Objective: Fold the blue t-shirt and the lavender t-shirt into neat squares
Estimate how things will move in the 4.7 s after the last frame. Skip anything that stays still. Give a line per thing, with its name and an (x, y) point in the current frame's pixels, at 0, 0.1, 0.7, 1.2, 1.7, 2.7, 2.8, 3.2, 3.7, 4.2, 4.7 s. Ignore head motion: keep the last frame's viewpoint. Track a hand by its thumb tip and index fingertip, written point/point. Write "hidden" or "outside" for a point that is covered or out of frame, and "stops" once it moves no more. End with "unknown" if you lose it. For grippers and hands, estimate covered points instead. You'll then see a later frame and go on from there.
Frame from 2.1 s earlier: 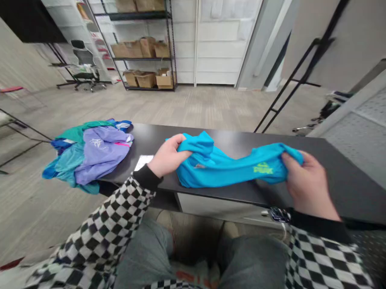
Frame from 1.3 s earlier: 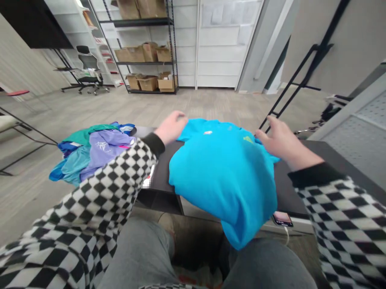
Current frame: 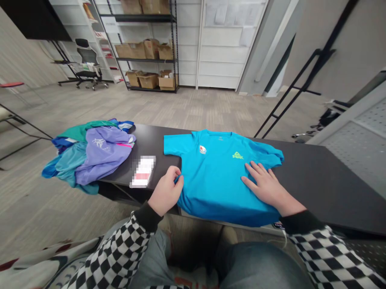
bright blue t-shirt: (222, 175) (222, 175) (214, 183) (219, 177) (206, 174) (213, 174) (213, 173) (209, 173) (210, 172) (212, 174) (213, 174)
left hand: (183, 177)/(182, 176) (183, 178)/(180, 174) (174, 214)/(170, 219) (193, 150)/(192, 145) (189, 143)/(181, 131) (204, 143)/(198, 133) (205, 142)/(198, 132) (205, 142)/(200, 131) (206, 146)/(199, 134) (201, 140)/(197, 132) (179, 134)/(172, 129)
right hand: (243, 178)/(244, 164) (244, 178)/(245, 164) (243, 179)/(244, 166) (257, 146)/(258, 142) unknown

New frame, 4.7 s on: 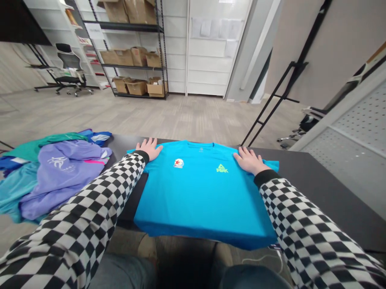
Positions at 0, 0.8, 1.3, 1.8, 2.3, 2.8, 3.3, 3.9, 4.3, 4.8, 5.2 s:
bright blue t-shirt: (202, 186) (201, 187) (201, 186) (201, 188) (199, 185) (195, 186) (196, 182) (195, 180) (194, 180) (201, 185) (203, 184)
left hand: (162, 145)/(156, 139) (189, 154)/(185, 142) (199, 166)/(195, 151) (184, 163)/(181, 151) (188, 160)/(188, 149) (189, 159)/(190, 148) (259, 208)/(256, 186) (258, 209)/(257, 187) (258, 208)/(257, 187) (233, 154)/(229, 146) (231, 154)/(229, 146)
right hand: (234, 153)/(238, 148) (218, 156)/(221, 147) (204, 164)/(206, 151) (212, 170)/(215, 156) (193, 227)/(185, 195) (238, 160)/(233, 150) (243, 161)/(242, 152) (240, 163)/(238, 153) (255, 159)/(258, 152) (244, 159)/(246, 152) (239, 154)/(242, 146)

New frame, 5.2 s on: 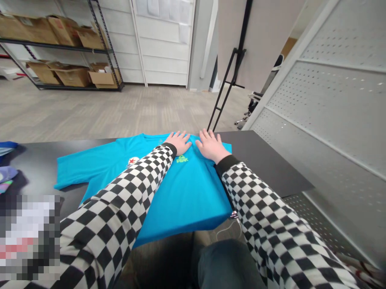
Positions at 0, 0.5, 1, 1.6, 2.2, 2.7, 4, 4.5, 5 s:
bright blue t-shirt: (168, 180) (168, 181) (168, 181) (160, 184) (155, 185) (155, 184) (164, 183) (167, 180) (164, 180)
left hand: (191, 142)/(189, 135) (191, 142)/(190, 135) (188, 144)/(186, 134) (112, 155)/(113, 144) (104, 150)/(89, 143) (103, 159)/(87, 150) (133, 154)/(126, 142) (191, 156)/(187, 144) (194, 178)/(198, 172)
right hand: (198, 141)/(201, 133) (212, 147)/(219, 141) (217, 147)/(225, 141) (127, 144)/(126, 137) (126, 145)/(131, 136) (126, 145)/(132, 135) (228, 142)/(233, 138) (227, 150)/(230, 149) (214, 133)/(219, 129)

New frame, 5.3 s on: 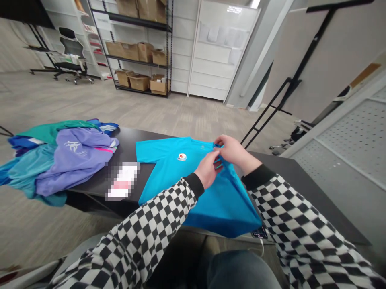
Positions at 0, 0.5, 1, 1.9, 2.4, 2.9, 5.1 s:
bright blue t-shirt: (199, 183) (200, 183) (201, 183) (194, 183) (193, 183) (194, 183) (186, 180)
left hand: (219, 151)/(221, 152) (205, 156)/(203, 154) unknown
right hand: (215, 150)/(215, 146) (220, 147)/(214, 141) (219, 148)/(217, 147) (206, 145)/(205, 144) (204, 148)/(201, 145) (223, 174)/(227, 181) (208, 145)/(207, 145)

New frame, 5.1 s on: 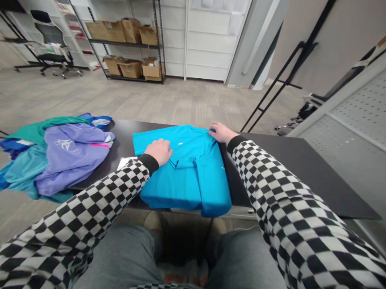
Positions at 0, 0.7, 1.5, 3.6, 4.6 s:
left hand: (171, 150)/(167, 150) (217, 206)/(203, 209) (200, 221)/(195, 229) (156, 133)/(146, 131) (160, 123)/(159, 122)
right hand: (209, 131)/(208, 131) (203, 139)/(201, 133) (204, 139)/(203, 133) (200, 143)/(203, 132) (201, 122)/(199, 127)

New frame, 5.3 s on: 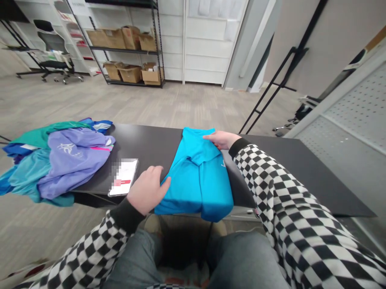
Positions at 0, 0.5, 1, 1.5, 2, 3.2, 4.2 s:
bright blue t-shirt: (198, 173) (200, 173) (203, 177) (206, 174) (206, 173) (201, 172) (200, 174)
left hand: (169, 177)/(166, 172) (169, 192)/(168, 190) (186, 228)/(187, 221) (200, 245)/(203, 238) (183, 141)/(179, 139) (193, 142)/(187, 142) (177, 210)/(176, 217)
right hand: (201, 136)/(204, 142) (207, 142)/(210, 141) (207, 138)/(209, 140) (208, 141)/(210, 143) (208, 141)/(209, 143) (209, 139)/(212, 138) (193, 170)/(197, 172)

